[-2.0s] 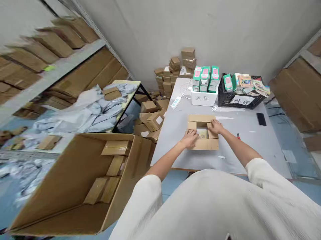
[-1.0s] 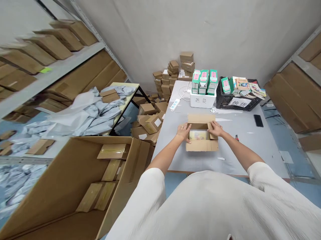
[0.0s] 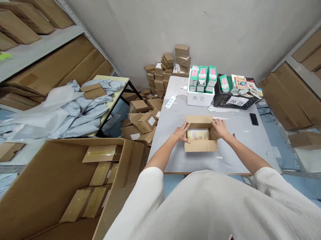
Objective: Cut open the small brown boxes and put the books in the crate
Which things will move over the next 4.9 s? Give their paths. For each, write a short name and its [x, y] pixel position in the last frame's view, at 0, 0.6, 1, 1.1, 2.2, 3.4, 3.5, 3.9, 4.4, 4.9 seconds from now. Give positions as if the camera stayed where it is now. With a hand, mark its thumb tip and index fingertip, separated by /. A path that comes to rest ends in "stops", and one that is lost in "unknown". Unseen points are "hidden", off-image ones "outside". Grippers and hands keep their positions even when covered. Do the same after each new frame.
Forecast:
small brown cardboard box: [201, 134] [199, 134] [199, 133] [199, 133] [199, 134] [203, 129] [205, 129] [208, 134] stops
yellow book with blue spine: [198, 135] [195, 136] [195, 137] [195, 138] [199, 134] [202, 112] [201, 108] [203, 103] [202, 117] [206, 113]
translucent white wrapping sheet: [198, 134] [203, 132] [203, 134] [203, 134] [204, 132] [202, 113] [201, 109] [202, 103] [202, 118] [203, 114]
left hand: [190, 143]/[190, 123] [190, 143]/[190, 123] [190, 144]/[189, 124] [190, 144]/[189, 124] [191, 143]/[188, 123] [192, 124]/[184, 112] [191, 117]/[182, 109] [198, 111]/[196, 111] [200, 119]/[196, 115] [200, 113]/[196, 109]
right hand: [215, 130]/[210, 123] [194, 140]/[191, 134] [196, 142]/[188, 136] [196, 142]/[188, 136] [194, 138]/[192, 136] [214, 112]/[214, 111] [214, 109]/[215, 109] [214, 112]/[213, 111] [217, 116]/[212, 117] [221, 115]/[215, 114]

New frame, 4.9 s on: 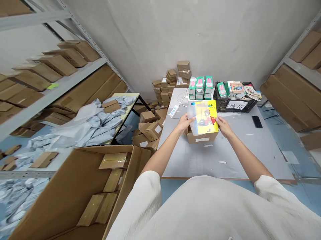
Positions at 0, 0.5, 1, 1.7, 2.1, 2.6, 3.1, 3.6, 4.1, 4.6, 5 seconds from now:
yellow book with blue spine: [203, 117] [220, 112] [219, 115] [207, 120] [205, 119] [197, 121] [201, 120] [197, 119] [195, 126] [208, 118] [232, 113]
translucent white wrapping sheet: [200, 118] [197, 124] [198, 128] hidden hidden hidden hidden hidden hidden hidden [196, 129]
left hand: [196, 118]/[194, 114] [190, 121]/[193, 119] [194, 127]/[195, 119] [199, 122]/[195, 117] [202, 123]/[199, 118] [192, 117]/[193, 117] [193, 120]/[190, 119] [194, 118]/[195, 119] [184, 121]/[189, 123] [200, 121]/[202, 122] [227, 122]/[223, 123]
right hand: [215, 118]/[212, 118] [230, 114]/[226, 115] [228, 116]/[225, 117] [214, 121]/[213, 122] [210, 121]/[210, 118] [203, 125]/[203, 119] [208, 122]/[209, 121] [197, 131]/[196, 124] [202, 132]/[205, 123] [217, 128]/[215, 127] [242, 121]/[236, 121]

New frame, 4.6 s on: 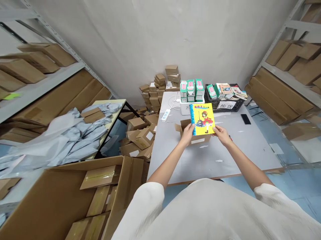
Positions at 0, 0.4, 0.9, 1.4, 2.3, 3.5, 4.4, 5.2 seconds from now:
small brown cardboard box: [196, 135] [196, 135] [196, 135] [196, 135] [196, 135] [196, 135] [191, 130] [195, 132]
yellow book with blue spine: [203, 119] [222, 113] [235, 106] [240, 93] [236, 91] [236, 90] [239, 91] [239, 91]
left hand: [195, 122]/[196, 123] [221, 121]/[216, 122] [237, 111]/[231, 113] [239, 97]/[237, 99] [234, 96]/[235, 95] [235, 98]/[236, 94] [214, 117]/[214, 113] [183, 130]/[176, 123]
right hand: [212, 127]/[209, 127] [233, 119]/[228, 119] [247, 111]/[242, 110] [247, 99]/[245, 99] unknown

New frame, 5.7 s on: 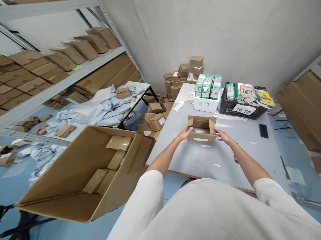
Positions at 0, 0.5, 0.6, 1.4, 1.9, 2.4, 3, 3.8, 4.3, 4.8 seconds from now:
small brown cardboard box: [202, 131] [194, 132] [190, 131] [153, 119] [167, 99] stops
left hand: [192, 126]/[190, 125] [184, 134]/[176, 125] [180, 133]/[172, 126] [141, 125]/[139, 118] [144, 119]/[139, 112] [152, 132]/[149, 125] [149, 149]/[145, 142] [97, 191]/[94, 183] [91, 201]/[89, 195] [101, 192]/[99, 190]
right hand: [216, 128]/[213, 129] [208, 129]/[205, 131] [202, 130]/[201, 130] [161, 123]/[165, 119] [161, 120]/[167, 114] [166, 131]/[167, 129] [163, 143]/[162, 141] [112, 171]/[114, 169] [105, 173]/[107, 171] [111, 173]/[110, 172]

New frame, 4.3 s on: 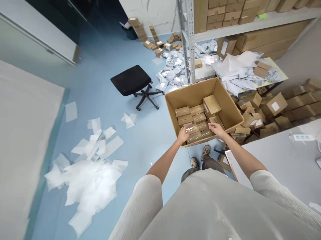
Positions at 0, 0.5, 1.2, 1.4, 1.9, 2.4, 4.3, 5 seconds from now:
small taped brown box: [185, 120] [185, 120] [189, 128] [189, 129] [189, 131] [189, 131] [199, 122] [213, 108]
left hand: [189, 132]/[188, 126] [189, 128]/[188, 124] [193, 133]/[191, 131] [193, 133]/[192, 131] [194, 137]/[193, 135] [192, 136]/[191, 134] [198, 125]/[195, 123] [204, 114]/[202, 103]
right hand: [208, 126]/[207, 125] [201, 124]/[199, 122] [199, 131]/[196, 129] [198, 130]/[194, 127] [197, 132]/[195, 129] [198, 133]/[194, 128] [206, 118]/[208, 118] [226, 113]/[228, 111]

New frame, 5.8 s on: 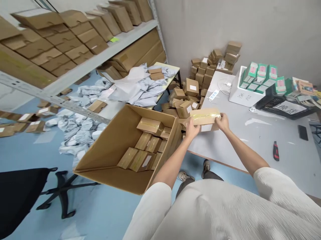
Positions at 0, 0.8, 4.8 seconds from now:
small taped brown box: [205, 119] [219, 117] [204, 122]
small taped brown box: [148, 162] [148, 162] [141, 143]
left hand: [198, 125]/[193, 115] [201, 124]/[198, 117] [131, 151]/[120, 150]
right hand: [217, 117]/[219, 113] [215, 116]/[214, 112] [147, 132]/[146, 128]

